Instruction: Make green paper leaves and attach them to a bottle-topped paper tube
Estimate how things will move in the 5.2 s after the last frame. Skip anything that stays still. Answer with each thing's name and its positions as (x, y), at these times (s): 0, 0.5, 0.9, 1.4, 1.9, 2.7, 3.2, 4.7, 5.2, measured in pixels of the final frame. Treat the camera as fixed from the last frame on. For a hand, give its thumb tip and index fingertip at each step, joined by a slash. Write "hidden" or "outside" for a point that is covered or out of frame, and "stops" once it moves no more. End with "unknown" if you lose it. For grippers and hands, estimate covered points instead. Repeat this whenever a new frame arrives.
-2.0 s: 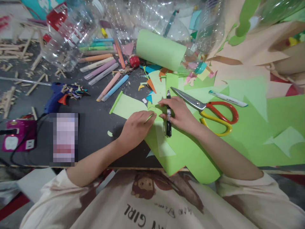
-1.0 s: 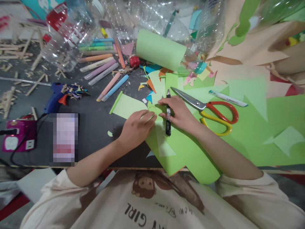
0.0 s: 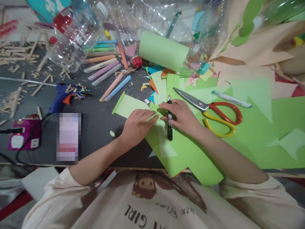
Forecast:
black pen: (170, 118) (170, 118) (170, 118) (173, 117) (182, 121) (178, 121) (172, 118) stops
right hand: (159, 118)/(157, 112) (159, 117)/(157, 111) (159, 117)/(157, 111) (161, 114)/(159, 108) (168, 108)/(165, 107) (167, 112)/(163, 112) (161, 116)/(161, 113) (159, 117)/(158, 108) (160, 117)/(159, 109)

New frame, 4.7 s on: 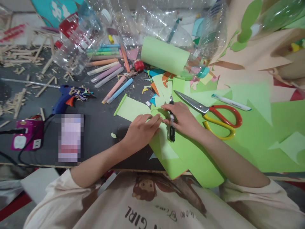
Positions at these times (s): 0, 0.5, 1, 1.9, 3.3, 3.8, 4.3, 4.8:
black pen: (172, 120) (174, 119) (192, 115) (188, 118) (187, 119) (189, 118) (192, 118) (192, 115)
right hand: (160, 119)/(159, 110) (162, 119)/(160, 111) (167, 111)/(167, 113) (166, 113)/(168, 116) (167, 112)/(168, 116) (168, 112)/(170, 115) (169, 111)/(172, 116) (169, 110)/(173, 115)

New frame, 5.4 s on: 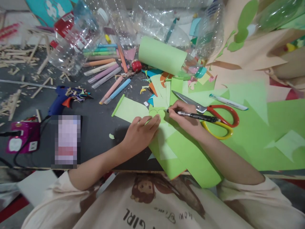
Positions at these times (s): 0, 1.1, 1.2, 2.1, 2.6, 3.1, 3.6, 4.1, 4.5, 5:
black pen: (193, 115) (196, 115) (194, 115) (196, 114) (177, 122) (189, 126) (179, 124) (157, 133) stops
scissors with red and yellow handles: (207, 110) (207, 110) (207, 110) (207, 110) (207, 110) (207, 110) (207, 110) (205, 112) (203, 112) (201, 153)
small green paper piece: (161, 114) (162, 115) (161, 115) (161, 115) (160, 114) (158, 115) (154, 118) (153, 117) (151, 114) (143, 115)
left hand: (155, 129)/(160, 120) (155, 128)/(160, 120) (155, 128)/(160, 120) (154, 128)/(159, 120) (154, 126)/(159, 120) (154, 118)/(154, 114) (155, 121)/(148, 123) (157, 121)/(144, 124) (157, 118)/(146, 118) (152, 120)/(147, 130)
right hand: (169, 112)/(172, 116) (172, 111)/(174, 116) (171, 110)/(173, 115) (172, 111)/(175, 117) (163, 112)/(159, 107) (164, 114)/(162, 110) (168, 113)/(160, 104) (216, 123)/(209, 110) (210, 121)/(201, 107) (213, 153)/(195, 150)

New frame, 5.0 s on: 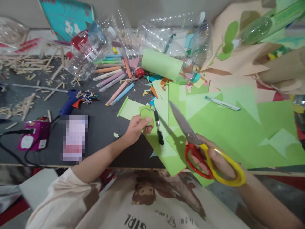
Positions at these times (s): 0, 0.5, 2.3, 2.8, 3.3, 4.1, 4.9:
scissors with red and yellow handles: (199, 145) hidden (177, 142) (179, 142) (180, 142) (182, 146) (177, 147)
small green paper piece: (146, 114) (149, 117) (151, 117) (151, 115) (151, 114) (149, 113) (147, 117)
left hand: (154, 117)/(150, 128) (156, 119)/(155, 134) (159, 118)/(156, 135) (156, 117)/(154, 131) (155, 114)/(153, 128) (151, 111)/(151, 123) (153, 120)/(151, 129)

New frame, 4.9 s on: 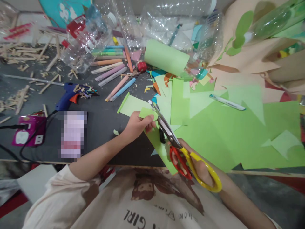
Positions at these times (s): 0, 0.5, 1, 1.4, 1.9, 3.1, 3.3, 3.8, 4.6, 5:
scissors with red and yellow handles: (180, 148) (180, 147) (180, 147) (179, 148) (187, 142) (187, 102) (188, 99) stops
small green paper piece: (149, 114) (150, 116) (149, 114) (149, 113) (145, 104) (150, 103) (149, 98) stops
small green paper piece: hidden hidden hidden hidden (152, 118) (152, 118) (152, 118) (162, 118) stops
left hand: (154, 118)/(152, 127) (157, 120)/(152, 130) (155, 118)/(152, 129) (158, 116)/(150, 130) (150, 105)/(143, 117) (147, 109)/(149, 109) (146, 106)/(150, 104) (156, 121)/(159, 119) (158, 122)/(150, 127) (162, 127)/(153, 132)
right hand: (204, 164)/(168, 149) (201, 159)/(166, 146) (198, 161)/(165, 145) (195, 160)/(165, 145) (180, 148)/(173, 140) (188, 109)/(186, 100) (195, 105)/(191, 105) (169, 109)/(171, 119) (171, 108)/(172, 116) (168, 110)/(171, 118)

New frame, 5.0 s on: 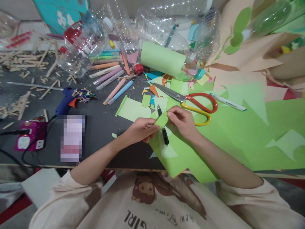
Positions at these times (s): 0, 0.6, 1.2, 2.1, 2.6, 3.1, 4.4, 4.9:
scissors with red and yellow handles: (185, 100) (185, 100) (185, 100) (185, 100) (186, 100) (184, 100) (185, 142) (185, 141)
small green paper piece: (162, 121) (161, 121) (163, 123) (166, 121) (163, 115) stops
left hand: (161, 129)/(151, 134) (161, 129)/(156, 134) (164, 132)/(154, 138) (172, 128)/(167, 136) (168, 122)/(157, 132) (163, 121)/(157, 130) (164, 122)/(156, 131) (166, 123)/(157, 133)
right hand: (165, 113)/(169, 120) (163, 114)/(168, 120) (166, 116)/(171, 122) (171, 115)/(174, 120) (185, 111)/(182, 106) (192, 110)/(183, 96) (193, 152)/(176, 144) (191, 151)/(176, 142)

